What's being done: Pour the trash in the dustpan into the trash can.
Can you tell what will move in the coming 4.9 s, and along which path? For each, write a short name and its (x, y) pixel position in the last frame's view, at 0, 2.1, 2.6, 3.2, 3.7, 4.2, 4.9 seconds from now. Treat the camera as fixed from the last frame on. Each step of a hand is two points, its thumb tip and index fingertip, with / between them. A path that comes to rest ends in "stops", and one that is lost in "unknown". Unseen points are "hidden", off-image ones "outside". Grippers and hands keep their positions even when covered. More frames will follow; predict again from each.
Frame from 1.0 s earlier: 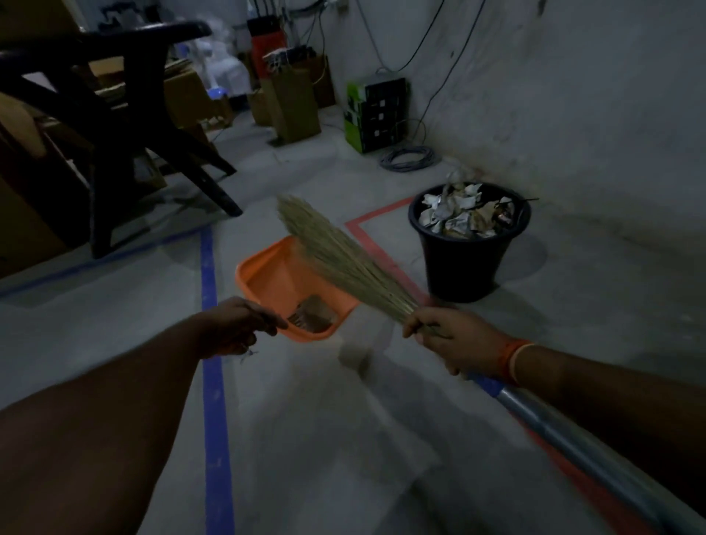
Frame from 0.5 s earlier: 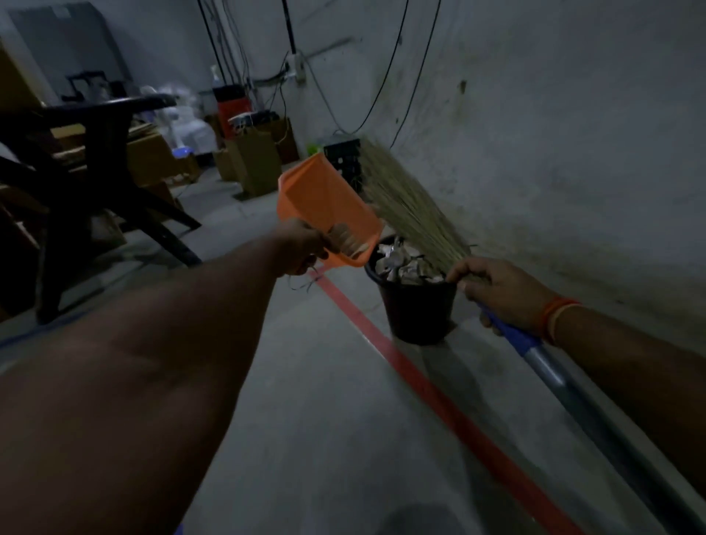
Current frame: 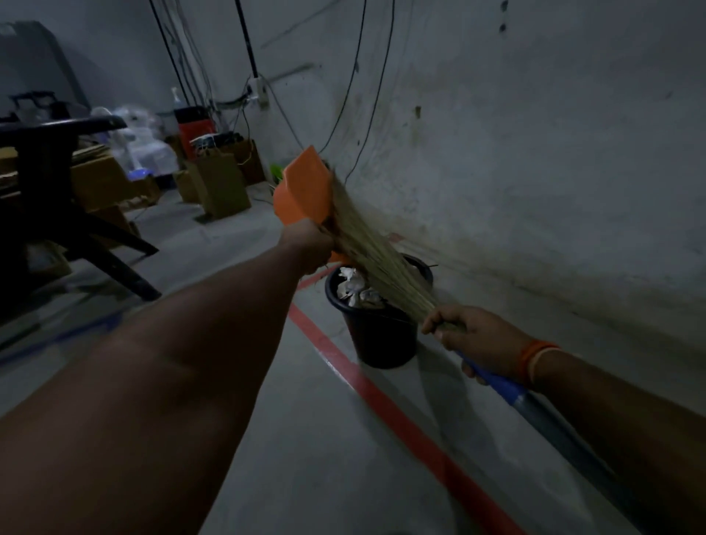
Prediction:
orange plastic dustpan: (306, 199) hidden hidden (321, 251) (325, 258) (325, 225) outside
grass broom with metal and blue handle: (502, 385) (506, 394) (526, 388) (574, 378) (642, 398) (580, 342) outside
right hand: (439, 330)/(427, 335) (448, 342)/(433, 343) (475, 334)/(457, 336) (521, 320)/(504, 318) (579, 337)/(566, 335) (517, 283)/(505, 283) outside

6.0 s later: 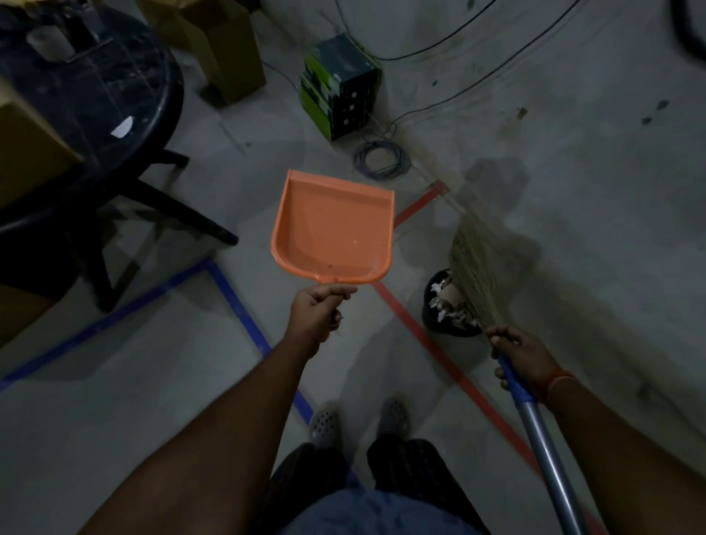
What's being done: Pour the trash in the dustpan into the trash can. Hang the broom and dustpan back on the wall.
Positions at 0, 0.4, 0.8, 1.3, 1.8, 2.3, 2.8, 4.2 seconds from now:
orange plastic dustpan: (334, 231) (311, 331) outside outside outside outside hidden hidden
grass broom with metal and blue handle: (517, 385) (520, 458) outside outside outside hidden hidden hidden
left hand: (334, 299)/(352, 294) (326, 414)/(345, 404) outside outside outside outside unknown
right hand: (496, 341)/(487, 339) (493, 410)/(484, 407) outside outside outside unknown

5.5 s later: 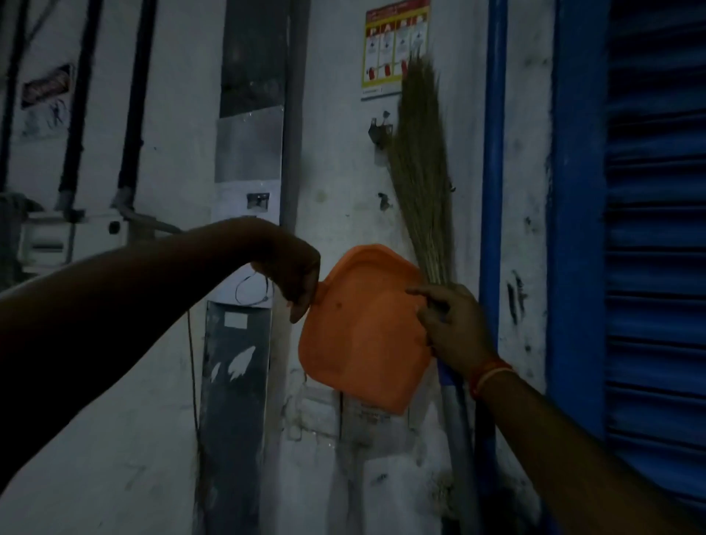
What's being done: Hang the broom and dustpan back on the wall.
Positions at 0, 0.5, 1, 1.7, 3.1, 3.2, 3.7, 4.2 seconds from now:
orange plastic dustpan: (366, 328) (365, 306) (361, 306) (364, 280) (382, 245) (382, 243) (380, 247) (380, 266)
grass broom with metal and blue handle: (448, 370) (439, 344) (429, 340) (416, 330) (435, 287) (434, 286) (430, 293) (432, 304)
right hand: (421, 304)/(408, 285) (418, 279)/(413, 264) (407, 280)/(404, 266) (408, 272)/(407, 256) (428, 232)/(423, 219) (430, 231)/(424, 218) (426, 237)/(422, 222) (423, 251)/(417, 235)

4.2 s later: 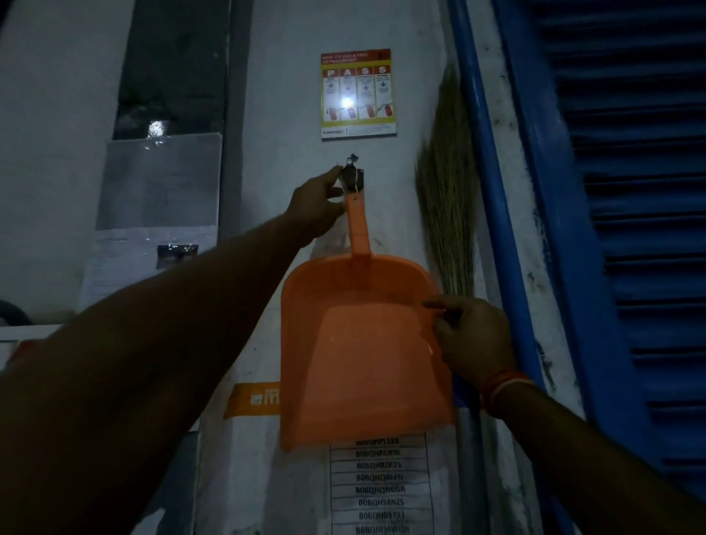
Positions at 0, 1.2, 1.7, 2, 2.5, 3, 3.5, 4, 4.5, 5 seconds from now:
orange plastic dustpan: (364, 340) (350, 332) stops
grass broom with metal and blue handle: (466, 392) (401, 315) (416, 348) (487, 431) outside outside outside hidden outside (365, 506)
left hand: (352, 205)/(340, 167) (406, 393)/(419, 377) (396, 453)/(416, 443) outside outside outside outside outside (504, 309)/(542, 287) (394, 319)/(420, 308)
right hand: (439, 317)/(427, 296) (380, 247)/(374, 231) (479, 356)/(430, 360) unknown

